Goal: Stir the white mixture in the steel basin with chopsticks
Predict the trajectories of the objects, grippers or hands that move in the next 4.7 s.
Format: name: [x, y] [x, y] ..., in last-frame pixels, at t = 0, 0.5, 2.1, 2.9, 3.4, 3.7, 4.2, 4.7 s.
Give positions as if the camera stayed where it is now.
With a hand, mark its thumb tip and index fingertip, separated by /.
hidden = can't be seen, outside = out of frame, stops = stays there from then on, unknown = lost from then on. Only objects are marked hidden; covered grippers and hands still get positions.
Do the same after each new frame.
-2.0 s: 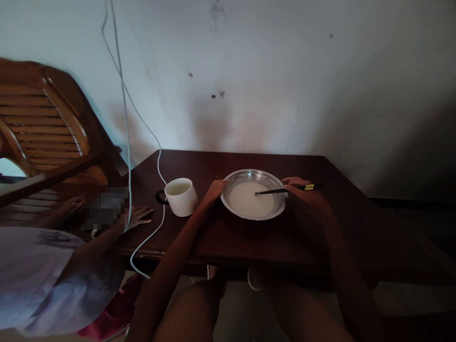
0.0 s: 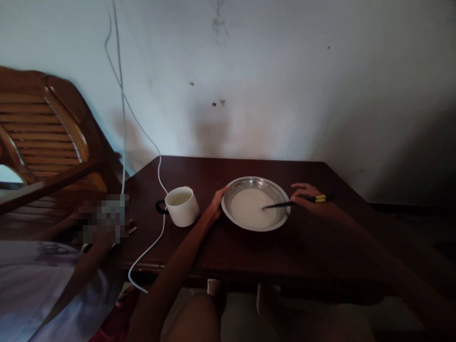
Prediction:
black chopsticks with gold bands: [294, 202] [286, 209] [284, 186] [270, 201] [268, 195] [293, 211] [299, 204] [297, 200]
right hand: [282, 196]/[283, 199] [281, 201]/[281, 203] [278, 184]/[277, 188] [268, 198]/[267, 200] [265, 191]/[265, 194] [281, 200]/[282, 204] [293, 198]/[292, 203] [292, 195]/[292, 200]

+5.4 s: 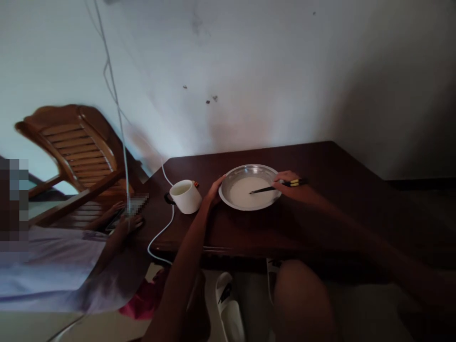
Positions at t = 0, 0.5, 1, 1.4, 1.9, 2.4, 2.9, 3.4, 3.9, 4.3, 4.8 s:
black chopsticks with gold bands: [278, 187] [271, 183] [282, 186] [279, 178] [277, 174] [280, 177] [283, 176] [282, 178] [279, 181] [277, 184] [271, 183]
right hand: [271, 184]/[270, 186] [269, 182]/[267, 182] [275, 183]/[274, 185] [273, 175]/[271, 176] [274, 168]/[274, 174] [275, 172]/[273, 175] [277, 171]/[275, 176] [274, 175]/[272, 180] [272, 176]/[270, 180] stops

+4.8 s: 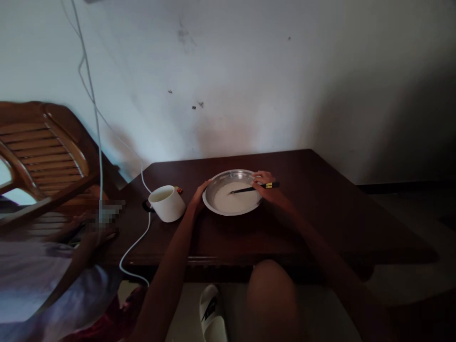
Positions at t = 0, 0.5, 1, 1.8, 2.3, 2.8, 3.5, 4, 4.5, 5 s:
black chopsticks with gold bands: [255, 188] [265, 186] [259, 194] [258, 194] [267, 185] [263, 193] [265, 189] [265, 192] [256, 195] [253, 193]
right hand: [254, 182]/[252, 186] [259, 182]/[260, 188] [255, 189]/[257, 192] [257, 189]/[259, 192] [262, 182]/[264, 186] [256, 189]/[258, 194] [258, 183]/[262, 189] [260, 187]/[262, 192] [252, 188]/[254, 193] [252, 188]/[252, 191]

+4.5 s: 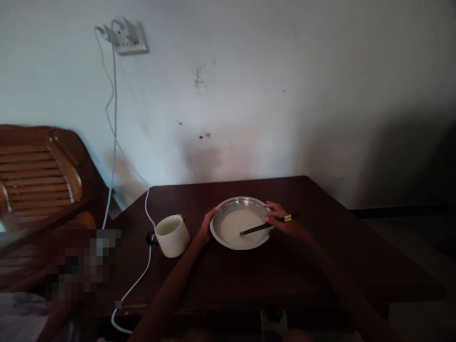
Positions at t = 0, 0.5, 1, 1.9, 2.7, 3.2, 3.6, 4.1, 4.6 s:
black chopsticks with gold bands: [269, 225] [265, 222] [271, 217] [276, 214] [277, 211] [278, 218] [276, 214] [277, 218] [283, 221]
right hand: [264, 218]/[265, 223] [264, 218]/[263, 220] [269, 212]/[270, 217] [271, 209]/[271, 214] [269, 210]/[268, 213] [269, 214]/[270, 217] [267, 211]/[269, 215] [268, 215]/[267, 218] [275, 217]/[275, 220]

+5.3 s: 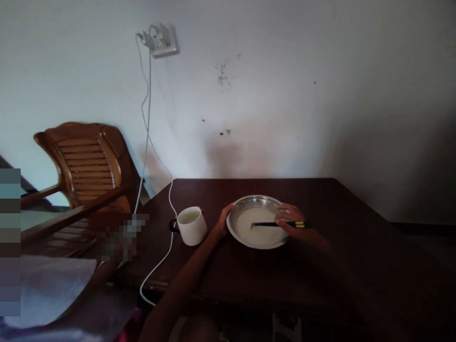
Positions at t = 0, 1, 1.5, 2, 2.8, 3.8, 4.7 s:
black chopsticks with gold bands: [281, 224] [279, 217] [283, 213] [286, 212] [273, 221] [285, 214] [287, 215]
right hand: [279, 220]/[278, 223] [279, 213]/[279, 216] [279, 211]/[280, 214] [282, 209]/[283, 213] [274, 218]/[273, 220] [282, 212]/[281, 215] [281, 213]/[281, 216]

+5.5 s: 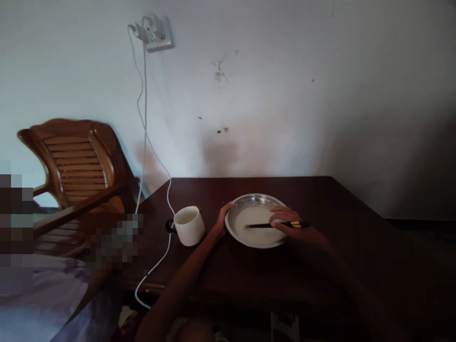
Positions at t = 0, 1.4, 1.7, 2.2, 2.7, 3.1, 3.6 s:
black chopsticks with gold bands: [276, 225] [274, 221] [292, 229] [280, 223] [273, 221] [284, 224] [273, 218]
right hand: [276, 222]/[274, 224] [276, 219]/[273, 221] [285, 223]/[282, 225] [277, 219]/[275, 221] [272, 215]/[270, 217] [278, 216]/[277, 218] [273, 212]/[275, 219]

